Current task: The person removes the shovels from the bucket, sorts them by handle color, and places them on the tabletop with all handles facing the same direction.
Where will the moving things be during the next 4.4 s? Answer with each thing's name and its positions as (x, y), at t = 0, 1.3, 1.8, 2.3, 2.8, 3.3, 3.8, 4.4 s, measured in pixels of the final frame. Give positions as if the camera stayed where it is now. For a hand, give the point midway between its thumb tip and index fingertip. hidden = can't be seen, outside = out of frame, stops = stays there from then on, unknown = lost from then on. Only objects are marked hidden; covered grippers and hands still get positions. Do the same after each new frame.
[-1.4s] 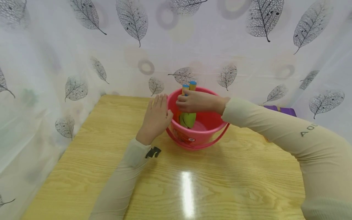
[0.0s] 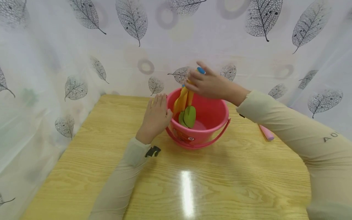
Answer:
yellow toy shovel: (185, 92) (222, 73) (235, 68) (240, 72) (244, 78) (244, 88) (239, 100) (239, 107)
right hand: (190, 83) (245, 66) (257, 67) (259, 74) (261, 81) (257, 93) (253, 105) (250, 111)

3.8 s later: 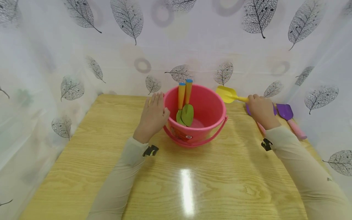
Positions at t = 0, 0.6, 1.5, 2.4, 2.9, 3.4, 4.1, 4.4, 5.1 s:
yellow toy shovel: (237, 98) (236, 105) (234, 108) (233, 111) (233, 113) (231, 114) (231, 115) (231, 115) (231, 118)
right hand: (250, 102) (248, 108) (246, 110) (245, 117) (241, 122) (236, 126) (233, 126) (234, 118) (238, 109)

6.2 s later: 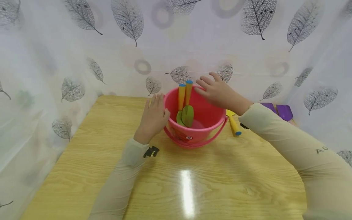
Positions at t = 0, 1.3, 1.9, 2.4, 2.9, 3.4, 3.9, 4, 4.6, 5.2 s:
green trowel with yellow handle: (188, 105) (196, 105) (200, 106) (204, 102) (207, 99) (210, 96) (216, 90) (217, 89) (228, 93) (248, 102)
right hand: (200, 90) (201, 96) (202, 100) (206, 96) (212, 93) (217, 90) (225, 81) (227, 81) (238, 89) (258, 101)

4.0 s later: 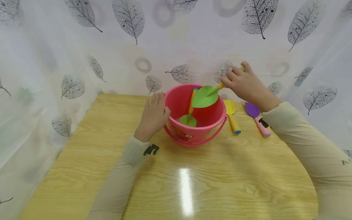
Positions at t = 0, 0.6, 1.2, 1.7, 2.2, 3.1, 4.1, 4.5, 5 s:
green trowel with yellow handle: (218, 88) (228, 92) (248, 101) (256, 113) (246, 128) (239, 143) (245, 143) (247, 143) (248, 143)
right hand: (228, 80) (239, 88) (258, 100) (265, 113) (253, 127) (246, 143) (252, 144) (255, 144) (254, 134)

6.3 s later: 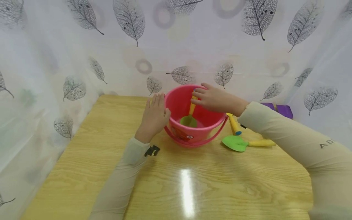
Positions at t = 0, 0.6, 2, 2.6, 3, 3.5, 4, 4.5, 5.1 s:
green trowel with yellow handle: (191, 114) (191, 115) (196, 115) (199, 104) (203, 101) (210, 99) (221, 97) (230, 97) (249, 100)
right hand: (197, 104) (192, 106) (199, 107) (209, 96) (216, 94) (224, 96) (234, 96) (243, 97) (262, 102)

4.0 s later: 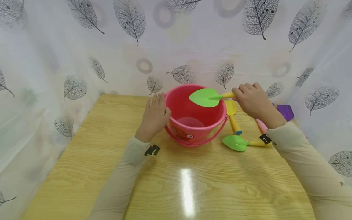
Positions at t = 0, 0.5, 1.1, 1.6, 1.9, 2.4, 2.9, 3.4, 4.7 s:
green trowel with yellow handle: (221, 97) (231, 97) (250, 99) (264, 107) (274, 113) (288, 123) (295, 132) (300, 139) (303, 154)
right hand: (235, 96) (244, 97) (263, 101) (276, 108) (284, 113) (297, 124) (305, 134) (310, 141) (309, 153)

